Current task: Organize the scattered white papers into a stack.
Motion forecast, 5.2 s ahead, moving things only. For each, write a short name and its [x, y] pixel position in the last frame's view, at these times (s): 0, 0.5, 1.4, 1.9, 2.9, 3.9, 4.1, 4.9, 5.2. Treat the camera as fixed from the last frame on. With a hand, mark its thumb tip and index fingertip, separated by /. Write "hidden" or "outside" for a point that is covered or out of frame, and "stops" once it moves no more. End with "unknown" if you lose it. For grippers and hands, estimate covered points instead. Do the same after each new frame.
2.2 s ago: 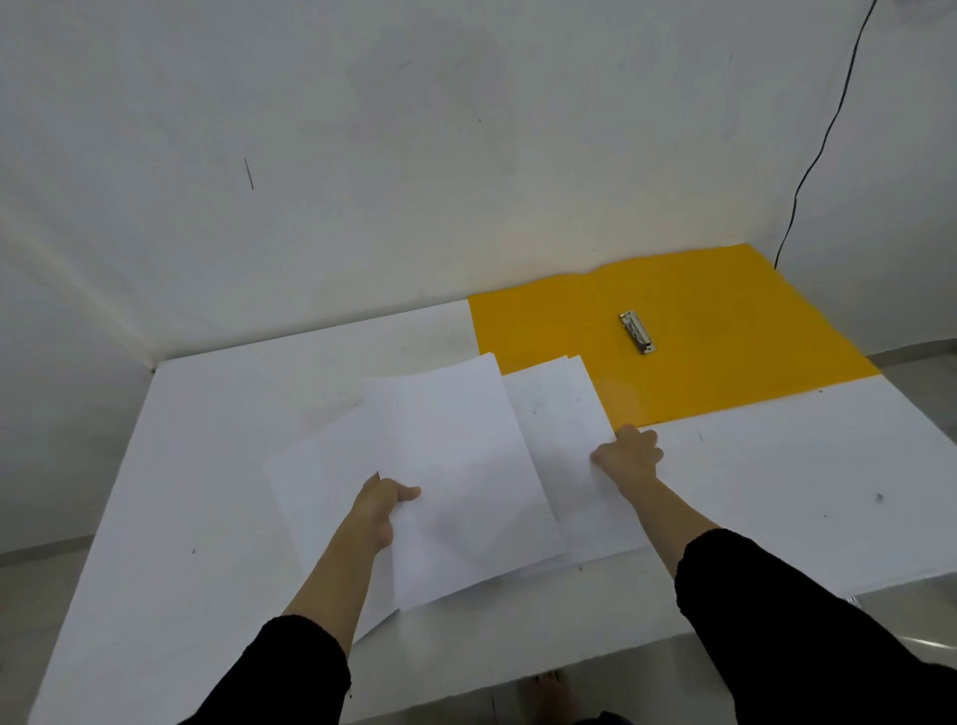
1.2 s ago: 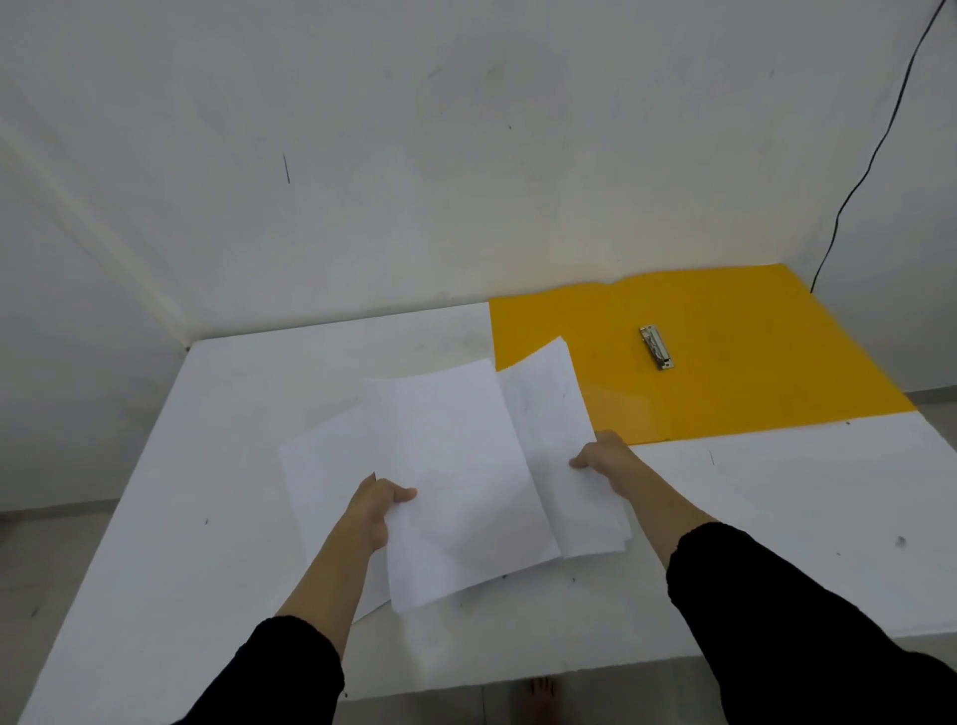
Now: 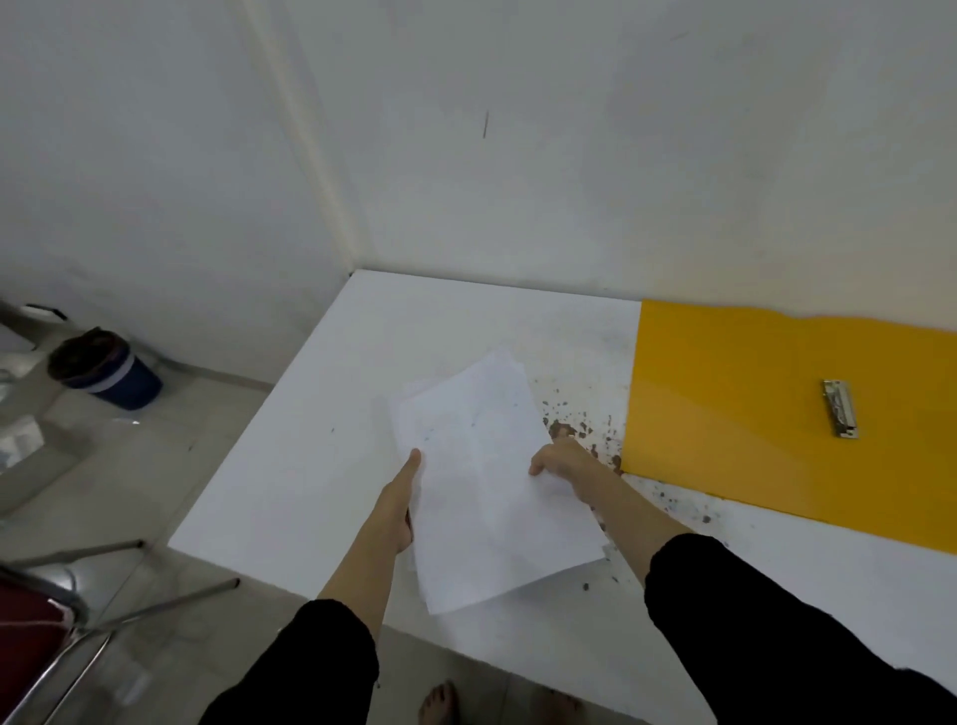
stack of white papers: [490, 490] [482, 484] [386, 492] [362, 480] [404, 467] [437, 349] [464, 330] [488, 345] [488, 351]
left hand: [427, 450]/[441, 470] [438, 490]/[433, 478] [333, 491]/[330, 478] [315, 476]/[313, 465] [355, 439]/[360, 449] [396, 377]/[396, 357] [425, 355]/[424, 331] [452, 374]/[443, 356] [454, 384]/[445, 360]
right hand: [530, 469]/[555, 448] [513, 465]/[535, 443] [521, 452]/[547, 436] [541, 421]/[551, 418] [451, 443]/[459, 443] [482, 355]/[488, 336] [514, 340]/[513, 317] [523, 380]/[532, 363] [527, 385]/[535, 370]

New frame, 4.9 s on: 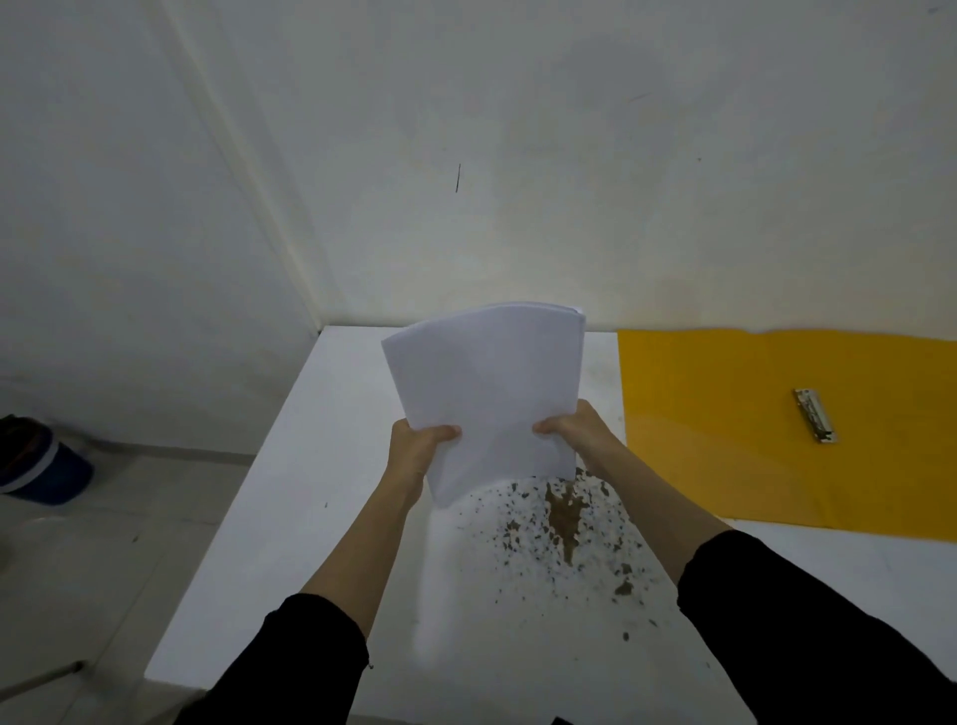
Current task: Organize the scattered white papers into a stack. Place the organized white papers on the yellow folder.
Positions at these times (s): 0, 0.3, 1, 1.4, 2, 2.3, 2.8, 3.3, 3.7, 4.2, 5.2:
stack of white papers: [492, 396] [492, 403] [497, 402] [512, 398] [605, 431] [677, 548] [807, 641] [824, 648] [809, 637] [815, 645] [824, 621]
left hand: [461, 431]/[448, 413] [464, 442]/[451, 418] [473, 447]/[457, 424] [485, 455]/[471, 437] [557, 479]/[551, 458] [625, 590]/[618, 569] [764, 694]/[743, 667] [778, 686]/[766, 661] [756, 641]/[696, 565] [714, 543]/[665, 508] [656, 408]/[646, 400]
right hand: [531, 428]/[535, 409] [535, 432]/[538, 415] [539, 446]/[544, 426] [552, 439]/[561, 430] [639, 482]/[654, 470] [725, 613]/[737, 597] [895, 706]/[897, 684] [913, 705]/[927, 685] [888, 686]/[933, 649] [898, 578]/[919, 585] [844, 443]/[871, 431]

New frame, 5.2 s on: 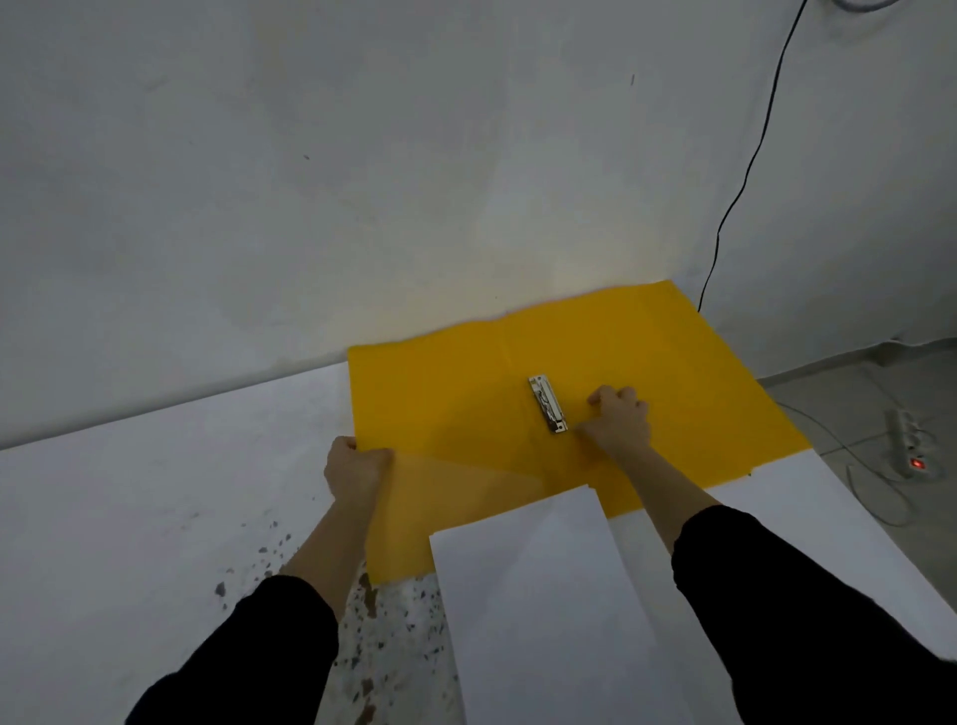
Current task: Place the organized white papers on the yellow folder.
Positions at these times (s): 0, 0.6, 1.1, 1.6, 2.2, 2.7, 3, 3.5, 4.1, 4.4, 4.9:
yellow folder with metal clip: [541, 416] [510, 406] [458, 398] [360, 368] [286, 611] [278, 648] stops
left hand: [386, 453]/[371, 450] [365, 448]/[363, 422] [296, 452]/[286, 420] [148, 501]/[125, 464] outside/[11, 721] outside outside/[73, 680] [283, 679]/[264, 607] [297, 671]/[274, 597] [292, 678]/[276, 597] [283, 685]/[272, 601]
right hand: [573, 425]/[594, 402] [624, 409]/[695, 376] [626, 374]/[637, 375] [567, 353]/[577, 347] [495, 523]/[492, 522] [485, 572]/[488, 586] [420, 607]/[426, 568] [289, 680]/[301, 650] [281, 692]/[300, 666] [289, 689]/[296, 667] [288, 674]/[296, 689]

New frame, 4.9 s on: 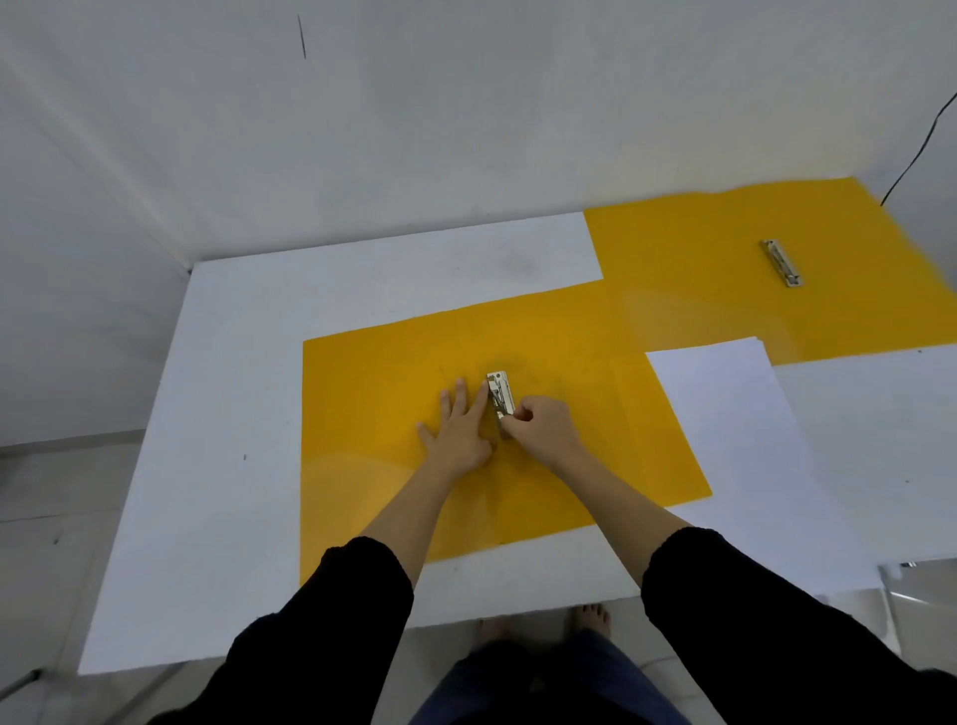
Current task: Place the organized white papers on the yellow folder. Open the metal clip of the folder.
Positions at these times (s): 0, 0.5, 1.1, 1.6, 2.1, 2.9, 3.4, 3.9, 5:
yellow folder with metal clip: [481, 417] [484, 418] [484, 418] [470, 417] [437, 422] [423, 422] stops
left hand: [491, 440]/[482, 382] [493, 384]/[486, 367] [483, 371]/[483, 372] [462, 375]/[465, 376] [432, 378]/[431, 381] [537, 410]/[539, 380] [657, 438]/[629, 422] [669, 441]/[629, 423] [661, 442]/[625, 429]
right hand: [506, 424]/[521, 429] [501, 368]/[493, 382] [521, 401]/[519, 395] [509, 411]/[508, 398] [469, 423]/[476, 404] [588, 428]/[585, 404] [681, 428]/[698, 399] [744, 422]/[796, 415] [786, 431]/[794, 406]

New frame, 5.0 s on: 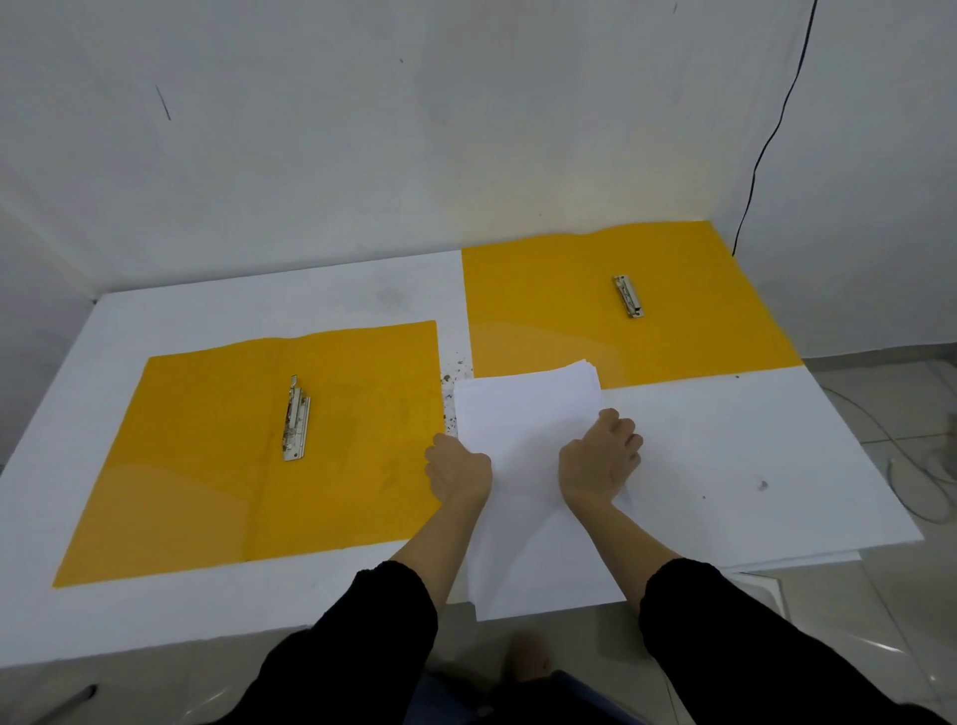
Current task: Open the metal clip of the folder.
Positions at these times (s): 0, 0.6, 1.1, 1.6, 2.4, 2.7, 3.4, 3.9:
stack of white papers: [541, 486] [539, 484] [538, 484] [540, 482] [545, 478] [545, 477] [524, 441] [392, 341]
left hand: [479, 459]/[452, 448] [478, 460]/[452, 447] [478, 458]/[455, 448] [474, 458]/[453, 441] [491, 463]/[492, 447] [489, 460]/[486, 451] [479, 447]/[474, 435] [364, 359]/[358, 341]
right hand: [592, 449]/[603, 426] [583, 436]/[597, 424] [590, 442]/[597, 433] [591, 442]/[597, 431] [591, 438]/[611, 426] [595, 434]/[612, 425] [582, 403]/[592, 399] [463, 351]/[459, 330]

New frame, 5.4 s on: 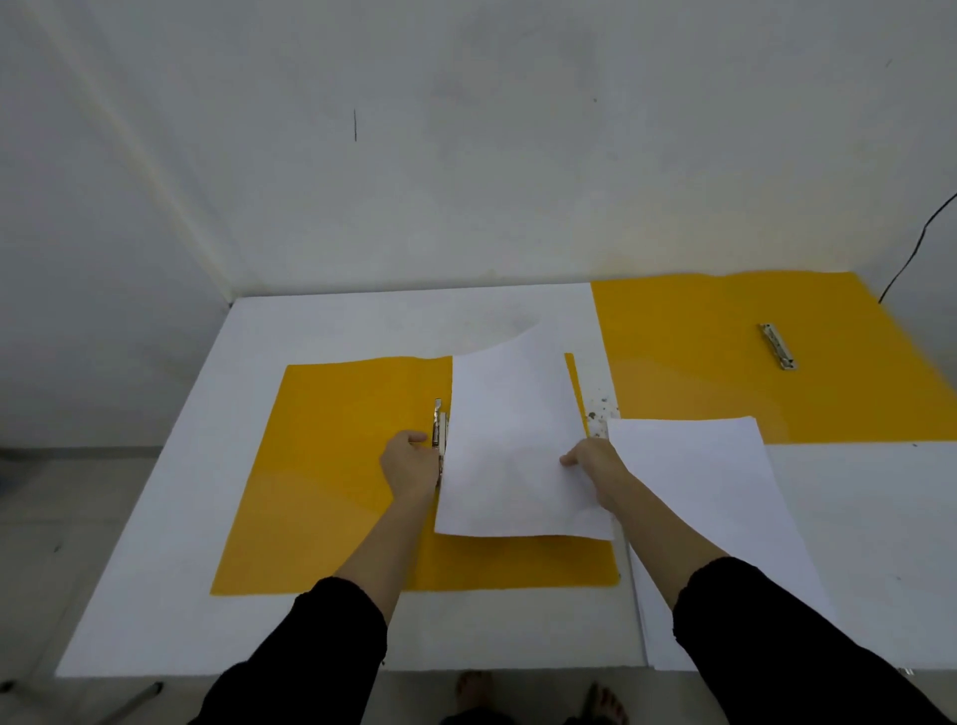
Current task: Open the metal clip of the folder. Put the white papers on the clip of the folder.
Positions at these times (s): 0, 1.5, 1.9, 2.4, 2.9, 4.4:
stack of white papers: [517, 444] [505, 471] stops
left hand: [431, 450]/[425, 438] [450, 442]/[436, 438] [441, 468]/[433, 437] stops
right hand: [565, 457]/[582, 455] [562, 441]/[570, 443] [574, 463]/[572, 458] [577, 466]/[573, 458] [568, 471]/[586, 442] [450, 419]/[440, 397]

